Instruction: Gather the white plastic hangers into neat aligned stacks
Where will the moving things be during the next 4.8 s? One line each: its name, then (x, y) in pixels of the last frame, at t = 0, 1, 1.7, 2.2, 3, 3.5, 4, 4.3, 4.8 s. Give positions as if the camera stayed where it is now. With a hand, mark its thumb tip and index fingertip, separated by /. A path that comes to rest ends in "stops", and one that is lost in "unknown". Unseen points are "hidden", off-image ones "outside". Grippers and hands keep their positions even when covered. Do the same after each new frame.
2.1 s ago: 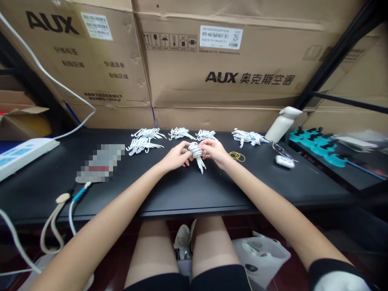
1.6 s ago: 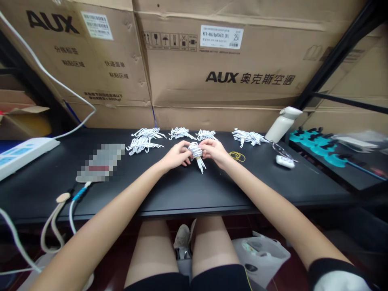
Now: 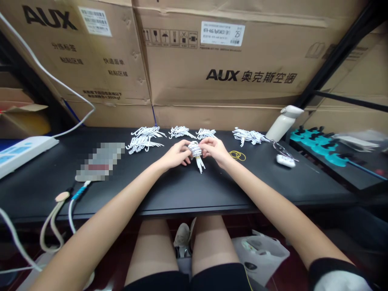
left hand: (192, 153)/(193, 147) (192, 152)/(196, 149) (189, 156)/(194, 149) (187, 163)/(194, 152) (197, 160)/(196, 153) (199, 150)/(192, 155) (196, 144)/(189, 152) (191, 142)/(187, 148) (189, 143)/(184, 148)

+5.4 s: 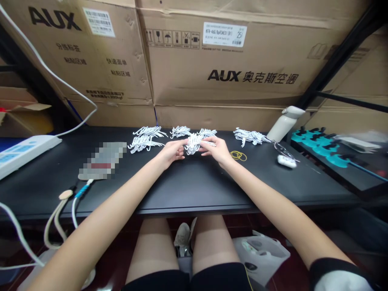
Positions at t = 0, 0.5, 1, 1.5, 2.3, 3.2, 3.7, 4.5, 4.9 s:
left hand: (192, 141)/(190, 144) (188, 136)/(190, 143) (193, 139)/(189, 147) (192, 139)/(188, 148) (200, 156)/(195, 157) (201, 154)/(194, 155) (202, 157)/(195, 156) (201, 159)/(197, 153) (201, 160)/(195, 154)
right hand: (199, 143)/(202, 142) (201, 139)/(205, 147) (198, 144)/(203, 146) (199, 144)/(201, 144) (201, 146)/(201, 146) (204, 138)/(203, 143) (206, 138)/(202, 138) (203, 141)/(200, 140) (202, 143)/(201, 142)

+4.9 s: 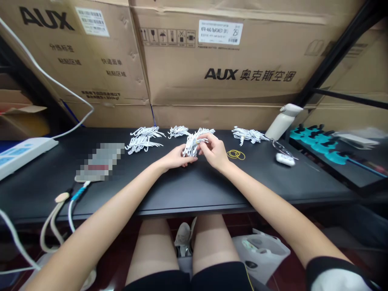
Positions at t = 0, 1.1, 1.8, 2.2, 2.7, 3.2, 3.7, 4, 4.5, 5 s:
bundle of white plastic hangers: (192, 145) (191, 146) (192, 147) (192, 148) (192, 149) (193, 148) (200, 140) (221, 130) (226, 132) (227, 131)
left hand: (198, 160)/(193, 153) (198, 161)/(194, 155) (198, 162)/(194, 156) (198, 162)/(194, 156) (198, 162)/(195, 156) (198, 162)/(194, 157) (199, 156)/(193, 154) (197, 155)/(193, 154) (197, 154)/(193, 154) (196, 152)/(191, 152)
right hand: (200, 143)/(198, 142) (198, 145)/(195, 143) (198, 148)/(194, 145) (198, 148)/(194, 145) (197, 148)/(193, 145) (198, 143)/(196, 144) (206, 134)/(206, 138) (230, 127)/(228, 128) (233, 132)/(231, 131) unknown

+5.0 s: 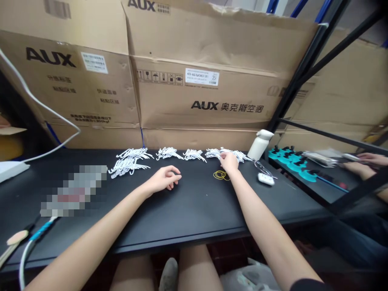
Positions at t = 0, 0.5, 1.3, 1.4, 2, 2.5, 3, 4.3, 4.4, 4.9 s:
pile of white plastic hangers: (125, 167) (126, 167) (155, 173) (166, 175) (180, 180) (175, 178) stops
small bunch of white plastic hangers: hidden hidden hidden hidden hidden (193, 173) (190, 174) (186, 167) stops
left hand: (183, 176)/(179, 175) (147, 161)/(137, 156) (161, 170)/(161, 166) (171, 172)/(171, 168) (181, 176)/(185, 175) (181, 177)/(181, 174) (186, 182)/(187, 178) (185, 168)/(181, 167) stops

